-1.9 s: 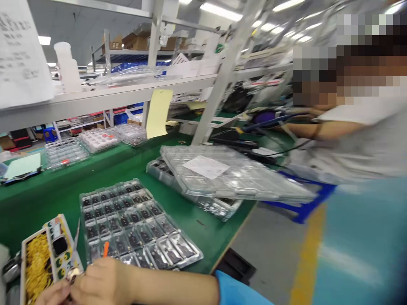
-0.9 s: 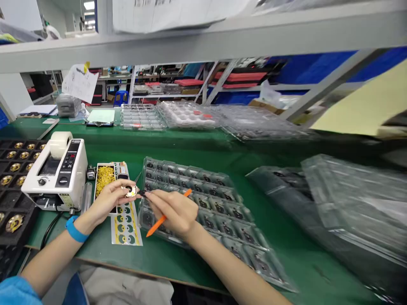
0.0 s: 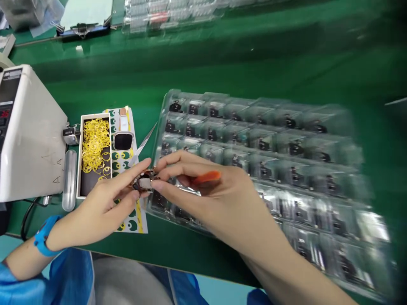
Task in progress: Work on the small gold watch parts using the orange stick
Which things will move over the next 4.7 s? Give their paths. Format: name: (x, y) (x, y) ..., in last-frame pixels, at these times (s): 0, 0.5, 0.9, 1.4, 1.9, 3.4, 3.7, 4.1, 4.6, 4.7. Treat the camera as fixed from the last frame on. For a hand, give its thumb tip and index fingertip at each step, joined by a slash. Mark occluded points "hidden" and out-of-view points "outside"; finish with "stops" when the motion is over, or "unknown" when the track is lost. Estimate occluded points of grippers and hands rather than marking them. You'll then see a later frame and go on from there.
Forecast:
orange stick: (205, 178) (201, 185) (191, 187) (184, 193) (182, 187) (175, 230) (168, 207) (166, 206) (162, 206) (161, 210)
rose-gold watch case: (144, 182) (146, 180) (145, 181) (142, 181) (144, 180) (126, 178) (128, 182) (125, 190) stops
left hand: (136, 195)/(145, 160) (143, 191)/(153, 159) (144, 192)/(156, 167) (140, 191)/(160, 171) (141, 192)/(161, 169) (131, 179)/(115, 175) (135, 186)/(134, 171) (129, 187)/(136, 177) (129, 191)/(137, 179) (129, 191)/(137, 181)
right hand: (151, 179)/(154, 189) (154, 175)/(155, 183) (152, 177)/(154, 187) (151, 178)/(150, 186) (153, 177)/(151, 186) (144, 200)/(135, 202) (141, 180)/(134, 182) (142, 186)/(133, 184) (136, 186)/(131, 186) (135, 187)/(132, 187)

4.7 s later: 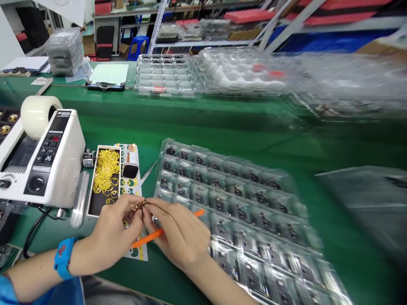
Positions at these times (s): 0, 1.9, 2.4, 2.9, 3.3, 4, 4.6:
orange stick: (168, 230) hidden hidden (206, 229) (200, 232) (193, 230) (203, 228)
rose-gold watch case: (135, 211) (136, 247) (148, 233) (159, 220) (161, 231) (156, 229) (156, 225)
piece of clear tape: hidden hidden (12, 213) (53, 215) hidden hidden hidden
left hand: (140, 211)/(146, 205) (133, 261)/(140, 242) (16, 213)/(28, 228) (50, 231)/(49, 258) (156, 227)/(139, 246) (150, 227)/(135, 244) (127, 197)/(124, 209)

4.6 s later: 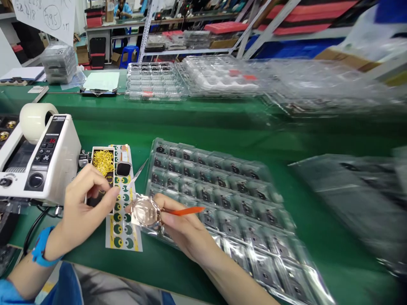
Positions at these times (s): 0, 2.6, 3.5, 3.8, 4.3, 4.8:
orange stick: (183, 211) (183, 190) (145, 228) (170, 225) (149, 230) hidden
rose-gold watch case: (144, 212) (178, 136) stops
rose-gold watch case: hidden (66, 229) (119, 186) (123, 188) (125, 193) (122, 206)
small yellow ring: hidden hidden (119, 187) (123, 190) (125, 194) hidden
left hand: (119, 188)/(116, 199) (44, 213)/(46, 216) (119, 187)/(120, 176) (125, 190)/(126, 178) (128, 194)/(129, 182) (132, 211)/(130, 201)
right hand: (159, 211)/(156, 224) (179, 174)/(158, 192) (142, 233)/(122, 216) (151, 218)/(134, 208) (143, 220)/(129, 212) unknown

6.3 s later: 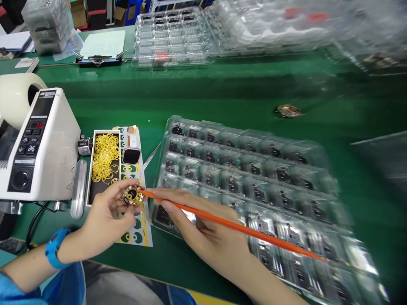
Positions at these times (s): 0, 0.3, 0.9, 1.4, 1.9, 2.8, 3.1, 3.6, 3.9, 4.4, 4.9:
orange stick: (232, 225) (222, 210) (248, 193) (155, 207) (167, 198) (169, 211) (198, 205) (126, 187) (120, 188) (125, 189) (241, 172)
rose-gold watch case: (133, 196) (133, 197) (133, 193) (138, 197) (138, 195) (140, 196) (128, 185) (81, 169) (84, 168) (86, 167) (98, 169)
small yellow ring: (133, 197) (133, 197) (133, 194) (136, 195) (139, 196) (140, 198) (149, 211) (110, 192) (110, 192) (110, 192) hidden
left hand: (138, 211)/(139, 184) (137, 210)/(140, 184) (139, 209)/(139, 181) (138, 210)/(146, 181) (134, 209)/(143, 182) (135, 209)/(146, 182) (123, 195)/(130, 172) (85, 179)/(74, 157) (88, 178)/(78, 156) (88, 177)/(80, 155) (98, 176)/(93, 155)
right hand: (163, 201)/(147, 198) (161, 198)/(146, 197) (178, 185)/(159, 191) (148, 194)/(144, 199) (149, 199)/(150, 210) (147, 203)/(150, 214) (145, 208)/(157, 217) (124, 196)/(122, 200) (115, 194)/(127, 204) (117, 194)/(117, 197) (216, 164)/(199, 168)

